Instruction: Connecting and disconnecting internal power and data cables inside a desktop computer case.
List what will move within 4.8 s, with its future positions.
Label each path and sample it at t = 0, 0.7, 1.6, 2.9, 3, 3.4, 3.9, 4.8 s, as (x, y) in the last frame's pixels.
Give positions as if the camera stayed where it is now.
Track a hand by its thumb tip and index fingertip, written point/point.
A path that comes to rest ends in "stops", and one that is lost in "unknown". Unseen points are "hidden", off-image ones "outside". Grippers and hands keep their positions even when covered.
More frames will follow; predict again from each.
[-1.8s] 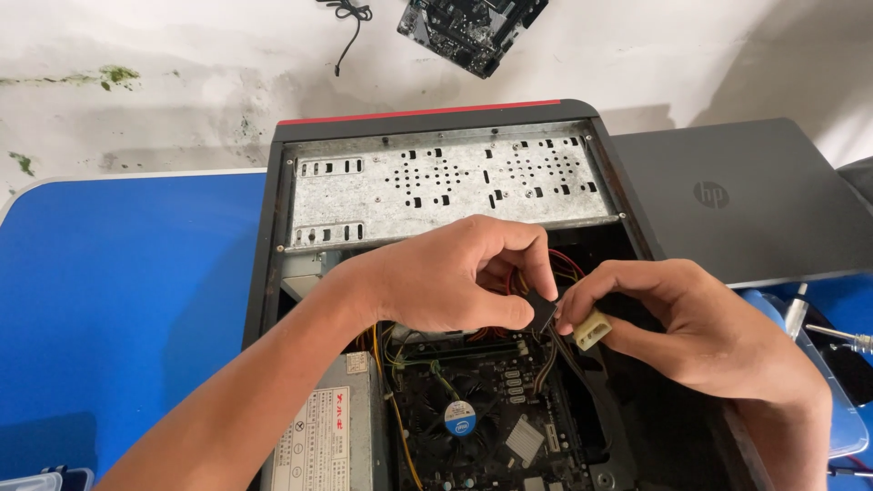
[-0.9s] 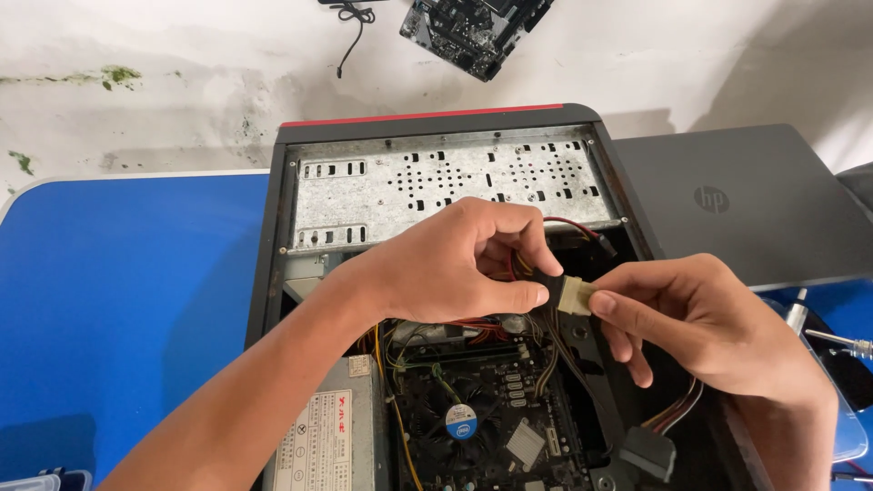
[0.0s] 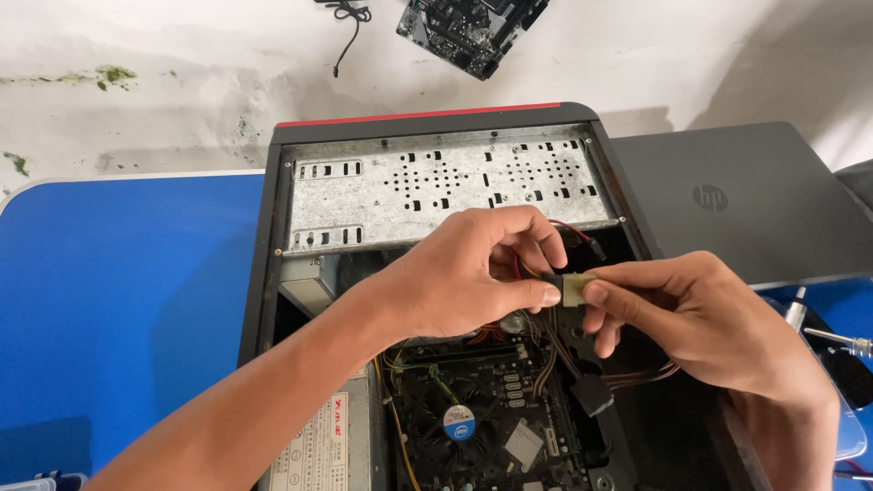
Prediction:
cream Molex connector with cable: (576, 289) (573, 280) (560, 288) (566, 305) (564, 307) (578, 286) (571, 288) (563, 285)
black power connector with colored wires: (552, 285) (552, 272) (499, 324) (548, 294) (550, 296) (562, 274) (553, 276) (545, 282)
left hand: (552, 299)/(553, 275) (550, 284)/(564, 280) (469, 327)/(511, 329) (546, 307)/(580, 269) (545, 309)/(581, 274) (564, 282)/(585, 257) (559, 287)/(578, 253) (558, 293)/(565, 264)
right hand: (592, 295)/(564, 304) (586, 290)/(565, 300) (563, 299)/(554, 300) (575, 308)/(564, 342) (573, 312)/(559, 338) (592, 296)/(567, 296) (585, 301)/(557, 285) (588, 285)/(577, 265)

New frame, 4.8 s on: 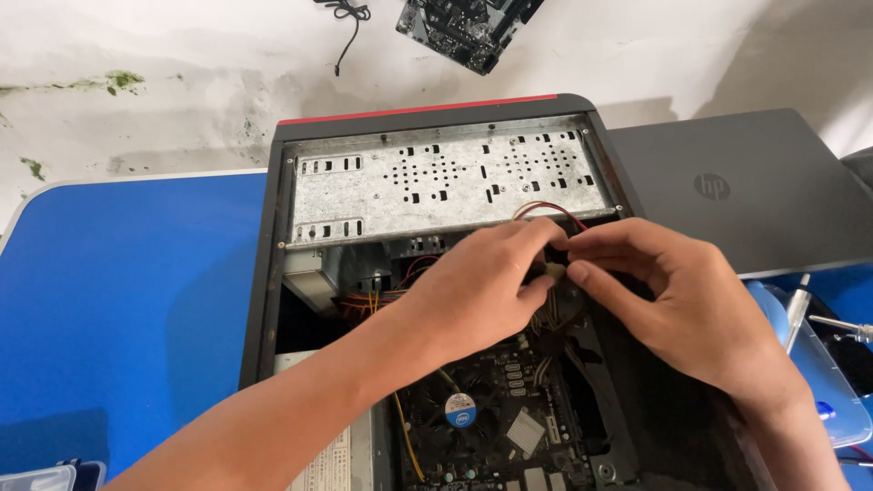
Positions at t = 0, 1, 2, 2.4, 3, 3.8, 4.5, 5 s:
left hand: (550, 279)/(557, 250) (532, 327)/(596, 269) (406, 300)/(436, 283) (380, 296)/(393, 315) (401, 357)/(400, 354) (403, 345)/(394, 357) (405, 351)/(380, 375) (403, 355)/(383, 380)
right hand: (579, 270)/(569, 251) (594, 263)/(580, 247) (589, 275)/(579, 265) (567, 295)/(559, 291) (534, 338)/(553, 349) (536, 335)/(557, 344) (538, 331)/(555, 337) (528, 334)/(564, 339)

